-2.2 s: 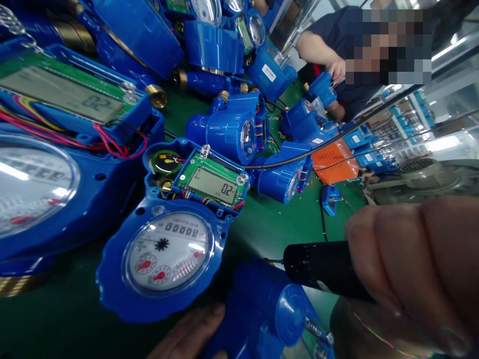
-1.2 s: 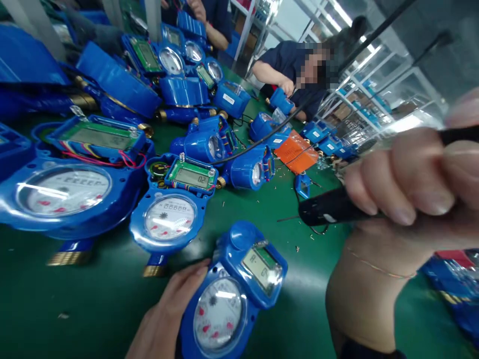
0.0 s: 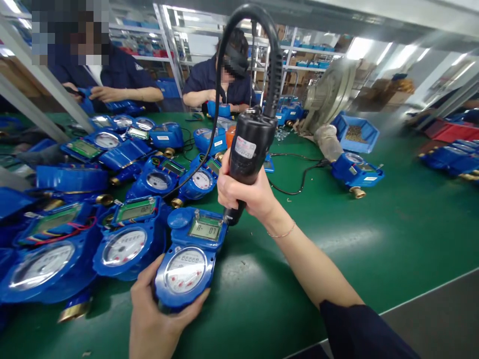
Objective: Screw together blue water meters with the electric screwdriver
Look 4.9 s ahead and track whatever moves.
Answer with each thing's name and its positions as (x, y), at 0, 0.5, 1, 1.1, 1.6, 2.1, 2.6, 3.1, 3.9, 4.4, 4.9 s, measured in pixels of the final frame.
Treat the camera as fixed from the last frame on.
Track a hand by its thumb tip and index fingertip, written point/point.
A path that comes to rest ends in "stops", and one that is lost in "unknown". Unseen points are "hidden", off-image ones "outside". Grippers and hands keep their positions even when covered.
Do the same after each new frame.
blue water meter with closed cover: (191, 255) (184, 253) (192, 254) (192, 252) (193, 259) (199, 253) (199, 256) (218, 247) (212, 254) (196, 259) (191, 250)
black electric screwdriver: (243, 170) (268, 161) (287, 198) (289, 200) (296, 200) (296, 200) (296, 200) (296, 200) (296, 200) (295, 200) (286, 195)
left hand: (201, 282)/(158, 254) (199, 271)/(158, 240) (200, 269)/(164, 249) (200, 272)/(167, 246) (184, 255)/(178, 234) (188, 249)/(177, 209) (167, 263)/(181, 244) (238, 285)/(229, 245) (189, 269)/(189, 242) (182, 274)/(153, 245) (204, 269)/(177, 253)
right hand: (216, 189)/(228, 175) (243, 163)/(250, 156) (272, 189)/(277, 187) (274, 191)/(279, 190) (227, 238)/(224, 228) (226, 263)/(222, 222) (231, 260)/(219, 255) (245, 287)/(232, 242) (230, 295)/(231, 228) (284, 193)/(290, 186) (272, 182)/(277, 174)

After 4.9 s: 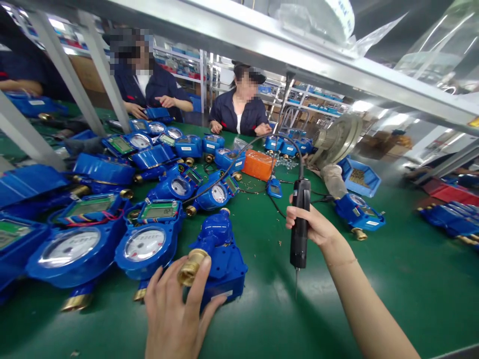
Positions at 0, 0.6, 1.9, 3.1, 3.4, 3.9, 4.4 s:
blue water meter with closed cover: (217, 259) (208, 258) (206, 253) (220, 252) (219, 252) (223, 254) (224, 251)
black electric screwdriver: (300, 224) (292, 223) (224, 186) (250, 195) (286, 178) (292, 201) (277, 219)
left hand: (214, 283)/(205, 260) (226, 344)/(215, 293) (198, 262)/(173, 235) (211, 261)/(204, 236) (223, 268)/(203, 236) (226, 271)/(212, 239) (228, 271)/(212, 239)
right hand: (289, 211)/(291, 204) (281, 202)/(275, 191) (210, 188)/(218, 179) (236, 198)/(242, 191) (267, 182)/(273, 170) (269, 206)/(275, 193) (257, 219)/(262, 206)

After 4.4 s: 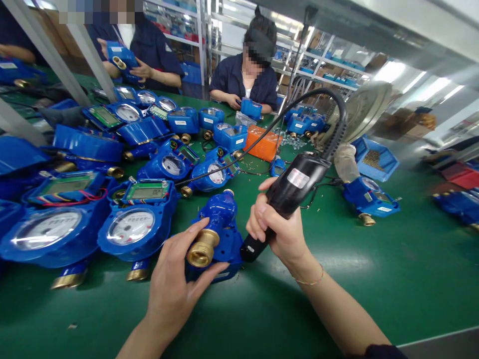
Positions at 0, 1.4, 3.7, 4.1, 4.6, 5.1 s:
blue water meter with closed cover: (217, 237) (228, 261) (213, 231) (212, 233) stops
black electric screwdriver: (281, 205) (307, 168) hidden (232, 168) (244, 180) (255, 191)
left hand: (221, 258)/(201, 224) (217, 245)/(243, 236) (223, 198)/(217, 186) (219, 195)/(215, 188) (217, 192)/(208, 186) (216, 192)/(208, 188)
right hand: (255, 204)/(262, 189) (283, 166)/(282, 148) unknown

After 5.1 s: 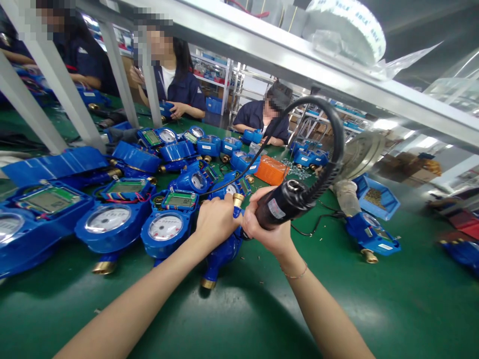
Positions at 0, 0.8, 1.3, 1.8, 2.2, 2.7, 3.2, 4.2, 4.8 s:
blue water meter with closed cover: (224, 245) (225, 246) (229, 249) (228, 251) (225, 250) (223, 251) (221, 253) (236, 231) (238, 235)
black electric screwdriver: (273, 209) (261, 219) (264, 224) (343, 240) (316, 202) (320, 193) (315, 195) (321, 196) (322, 192)
left hand: (235, 208)/(228, 205) (232, 211)/(224, 206) (235, 211)/(228, 206) (240, 217)/(234, 206) (240, 220)/(236, 207) (240, 224)/(236, 214) (237, 220)/(230, 211) (233, 220)/(227, 202) (235, 219)/(228, 204)
right hand: (243, 217)/(252, 204) (236, 218)/(251, 202) (241, 220)/(252, 215) (287, 225)/(306, 214) (288, 195)/(301, 186) (293, 189)/(304, 181) (294, 187)/(304, 180) (299, 179)/(302, 177) (302, 180)/(304, 176)

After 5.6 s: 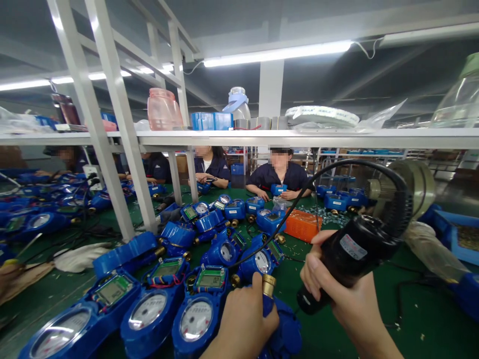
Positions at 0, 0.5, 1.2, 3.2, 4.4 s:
blue water meter with closed cover: (275, 329) (276, 332) (275, 333) outside (274, 343)
black electric screwdriver: (343, 263) (323, 268) (317, 266) hidden (312, 292)
left hand: (267, 303)/(259, 282) (270, 304)/(263, 288) (269, 304)/(262, 282) (269, 303)/(261, 291) (268, 300)/(260, 288)
right hand: (308, 253)/(316, 240) (288, 262)/(295, 250) (286, 260)/(293, 250) unknown

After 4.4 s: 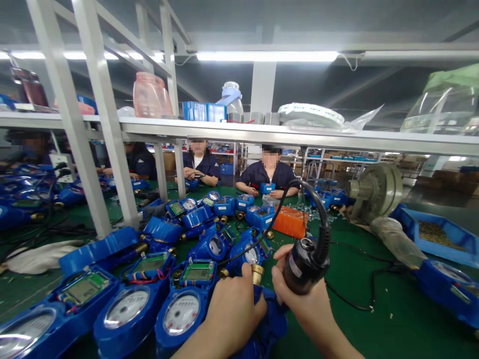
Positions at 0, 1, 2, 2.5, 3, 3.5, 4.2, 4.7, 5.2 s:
blue water meter with closed cover: (263, 322) (260, 324) (261, 326) (261, 327) (262, 328) (250, 344) (247, 348) (253, 340) (255, 325)
black electric screwdriver: (301, 269) (299, 267) (305, 269) (305, 270) (305, 272) (339, 265) (318, 294) (310, 298) (295, 356)
right hand: (272, 263)/(276, 254) (269, 271)/(277, 265) (273, 271)/(281, 269) (273, 273)/(278, 268) (275, 272)/(277, 268) (294, 270)/(303, 256) (272, 301)/(279, 280) (269, 315)/(272, 293) (255, 335)/(262, 313)

